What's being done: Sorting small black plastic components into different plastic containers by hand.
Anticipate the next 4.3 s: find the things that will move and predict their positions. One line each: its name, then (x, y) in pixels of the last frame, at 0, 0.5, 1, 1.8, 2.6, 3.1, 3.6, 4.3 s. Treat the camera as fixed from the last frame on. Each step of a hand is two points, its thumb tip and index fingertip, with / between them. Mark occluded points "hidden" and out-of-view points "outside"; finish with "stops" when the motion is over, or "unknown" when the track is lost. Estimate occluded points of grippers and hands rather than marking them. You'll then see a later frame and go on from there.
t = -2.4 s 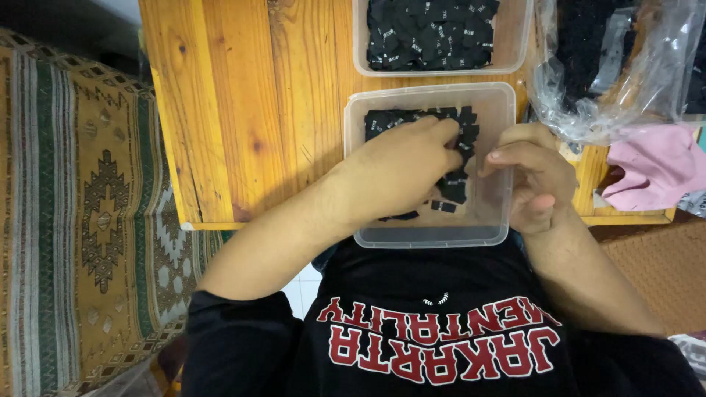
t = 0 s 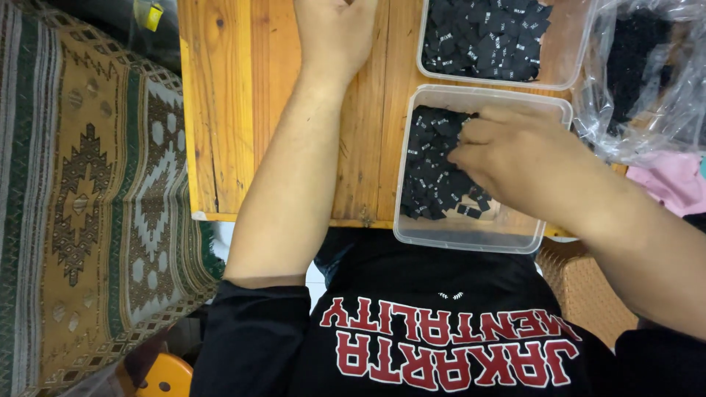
right hand: (466, 156)/(471, 164) (530, 45)/(525, 31) (446, 174)/(437, 167) (472, 180)/(450, 183) (529, 52)/(520, 33) (461, 156)/(480, 172) (447, 171)/(441, 168) (459, 154)/(451, 159)

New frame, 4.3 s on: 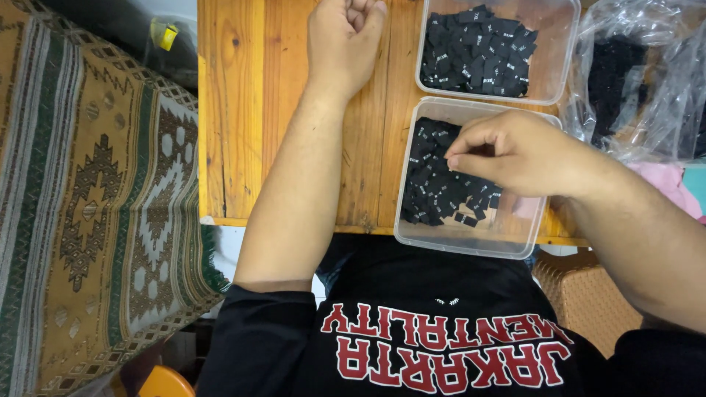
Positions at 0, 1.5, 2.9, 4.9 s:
left hand: (377, 7)/(371, 28) (371, 15)/(349, 37) (378, 9)/(354, 40) unknown
right hand: (452, 164)/(445, 168) outside/(565, 383) (443, 210)/(403, 217) (451, 205)/(424, 200)

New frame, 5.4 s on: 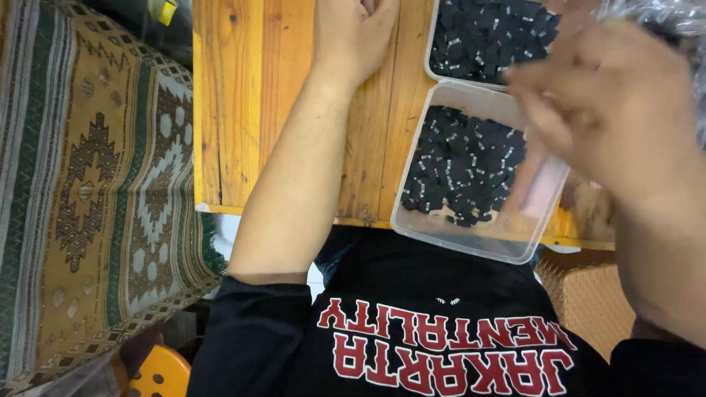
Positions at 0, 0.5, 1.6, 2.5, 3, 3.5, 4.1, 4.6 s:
right hand: (514, 81)/(515, 78) (516, 68)/(518, 50) (510, 171)/(477, 141) (485, 162)/(452, 138) (507, 184)/(504, 185) (485, 179)/(482, 165) (489, 175)/(489, 175) (481, 178)/(485, 157)

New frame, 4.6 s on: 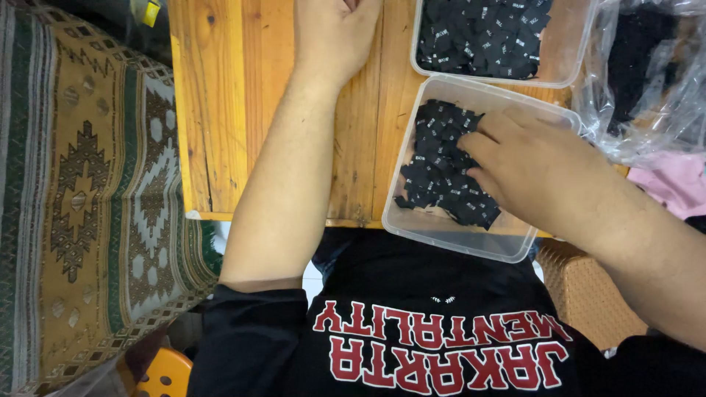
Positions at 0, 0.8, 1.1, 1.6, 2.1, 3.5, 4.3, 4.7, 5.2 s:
left hand: outside/(342, 12) outside/(361, 2) outside/(353, 5) outside/(348, 9) outside/(348, 11) outside/(340, 12) stops
right hand: (475, 173)/(477, 152) (492, 182)/(428, 161) (514, 189)/(428, 170) (486, 196)/(449, 192) (491, 170)/(449, 138) (455, 186)/(423, 137) (482, 187)/(464, 159) (469, 153)/(452, 141) (437, 154)/(420, 155)

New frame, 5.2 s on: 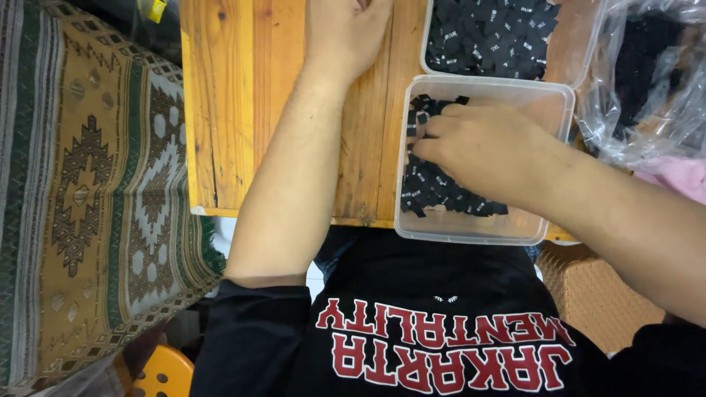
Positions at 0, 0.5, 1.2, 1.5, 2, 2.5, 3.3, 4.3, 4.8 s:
small flat black piece: hidden hidden hidden hidden (474, 122) (496, 101) hidden hidden hidden
left hand: outside/(352, 13) outside/(354, 6) outside/(359, 6) outside outside outside (411, 83)/(424, 73) (430, 77)/(421, 83) (424, 74)/(420, 79)
right hand: (444, 154)/(427, 155) (445, 154)/(447, 154) (473, 147)/(466, 148) (490, 131)/(481, 131) (502, 122)/(494, 118) (522, 104)/(519, 101) (555, 41)/(551, 34) (480, 141)/(492, 150) (484, 115)/(480, 109)

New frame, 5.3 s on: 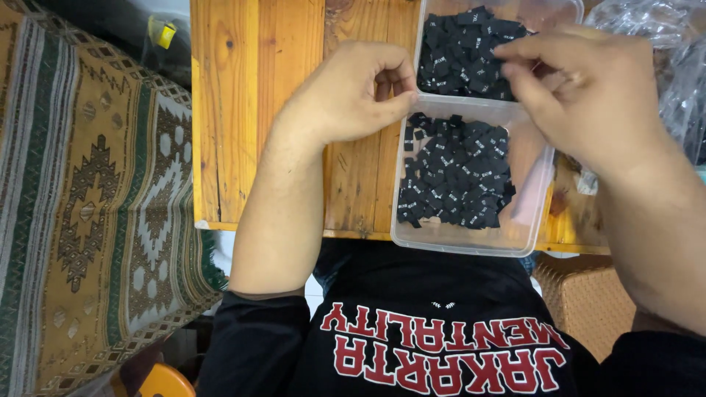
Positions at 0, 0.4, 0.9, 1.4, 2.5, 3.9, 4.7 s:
right hand: (507, 65)/(502, 53) (519, 55)/(505, 28) (450, 163)/(447, 162) (448, 174)/(432, 169) (448, 198)/(427, 173) (421, 148)/(423, 146) (422, 153)/(431, 177)

